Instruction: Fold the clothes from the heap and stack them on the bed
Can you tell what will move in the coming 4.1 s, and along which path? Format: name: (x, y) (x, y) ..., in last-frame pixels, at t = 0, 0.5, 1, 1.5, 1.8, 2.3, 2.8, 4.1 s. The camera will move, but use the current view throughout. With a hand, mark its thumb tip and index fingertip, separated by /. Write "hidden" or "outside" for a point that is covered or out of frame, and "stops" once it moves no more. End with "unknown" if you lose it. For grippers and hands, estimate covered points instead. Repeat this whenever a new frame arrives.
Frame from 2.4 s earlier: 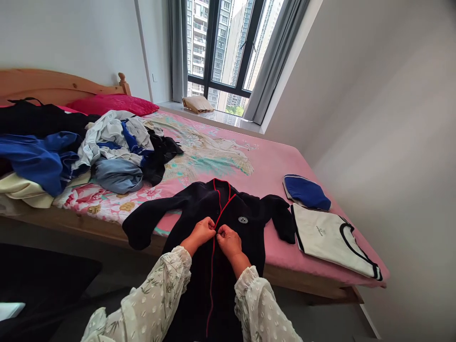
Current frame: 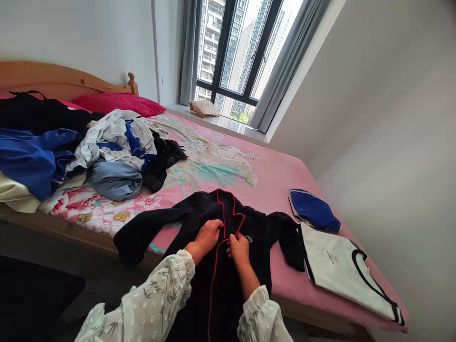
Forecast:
black cardigan with red trim: (219, 266) (219, 257) (219, 253) (218, 253) (218, 254) (219, 247) (221, 238) (221, 238)
left hand: (217, 231)/(223, 230) (217, 228)/(220, 225) (220, 225)/(221, 224) (221, 224)/(220, 220) (222, 227)/(224, 220) (207, 209)/(207, 209) (202, 194)/(204, 194) (199, 189)/(197, 191)
right hand: (232, 235)/(230, 237) (224, 228)/(224, 230) (226, 227)/(224, 228) (224, 226)/(224, 229) (225, 225)/(225, 228) (249, 220)/(245, 223) (258, 208)/(257, 210) (256, 209)/(257, 207)

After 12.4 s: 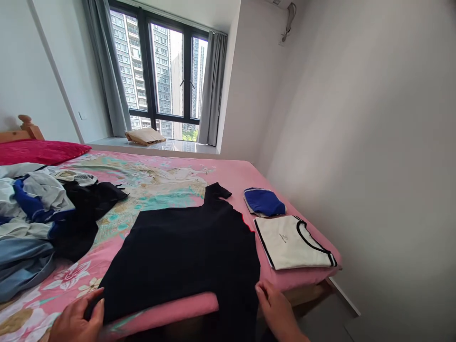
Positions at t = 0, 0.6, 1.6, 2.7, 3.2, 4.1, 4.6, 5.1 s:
black cardigan with red trim: (189, 255) (187, 252) (187, 252) (187, 252) (186, 245) (188, 240) (185, 239) (185, 229)
left hand: (101, 297)/(101, 289) (150, 272)/(147, 259) (168, 255)/(167, 246) (155, 222)/(153, 215) (150, 212)/(151, 212) (197, 222)/(199, 214) (191, 220)/(198, 216) (197, 221)/(199, 215)
right hand: (259, 288)/(255, 295) (220, 231)/(225, 224) (220, 223)/(223, 215) (222, 217)/(226, 210) (203, 220)/(201, 213) (216, 185)/(218, 187) (175, 237)/(179, 239) (204, 184)/(206, 185)

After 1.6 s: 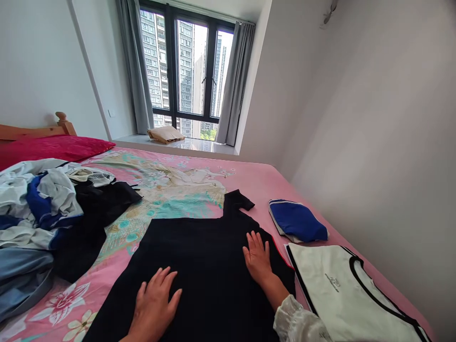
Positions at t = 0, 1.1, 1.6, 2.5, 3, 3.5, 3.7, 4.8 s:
black cardigan with red trim: (201, 276) (201, 276) (200, 262) (203, 256) (200, 255) (201, 247) (200, 246) (197, 253)
left hand: (178, 289)/(179, 273) (168, 233)/(166, 224) (163, 220)/(164, 220) (216, 239)/(218, 228) (208, 235)/(216, 231) (215, 239)/(217, 229) stops
right hand: (245, 247)/(247, 235) (245, 234)/(249, 225) (222, 237)/(220, 228) (238, 193)/(240, 195) (189, 260)/(193, 264) (226, 192)/(228, 193) (246, 206)/(252, 204) (225, 185)/(228, 184)

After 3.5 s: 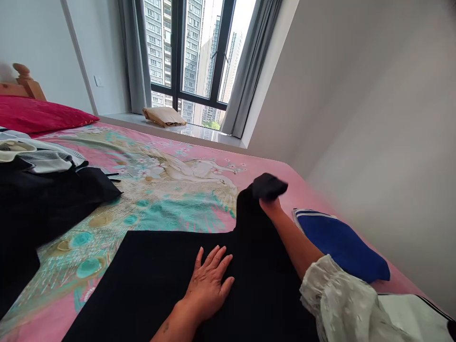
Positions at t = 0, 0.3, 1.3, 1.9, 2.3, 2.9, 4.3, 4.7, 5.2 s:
black cardigan with red trim: (207, 290) (205, 290) (197, 289) (206, 294) (208, 297) (206, 309) stops
left hand: (233, 278)/(234, 257) (233, 277)/(234, 256) (234, 278)/(234, 256) (224, 266)/(223, 245) (225, 265)/(224, 245) (226, 265)/(224, 244) outside/(125, 340) outside unknown
right hand: (251, 198)/(251, 199) (277, 221)/(282, 215) (241, 184)/(245, 183) (283, 245)/(286, 234) (291, 246)/(291, 247) (291, 276)/(295, 255) outside outside unknown

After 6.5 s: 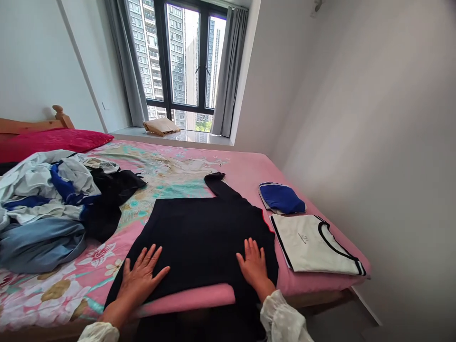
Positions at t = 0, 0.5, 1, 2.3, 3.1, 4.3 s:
left hand: (171, 264)/(167, 245) (161, 263)/(158, 245) unknown
right hand: (236, 253)/(242, 240) (243, 253)/(253, 241) (238, 256)/(242, 241) (224, 221)/(225, 213) (213, 221)/(213, 212) (259, 307)/(268, 283)

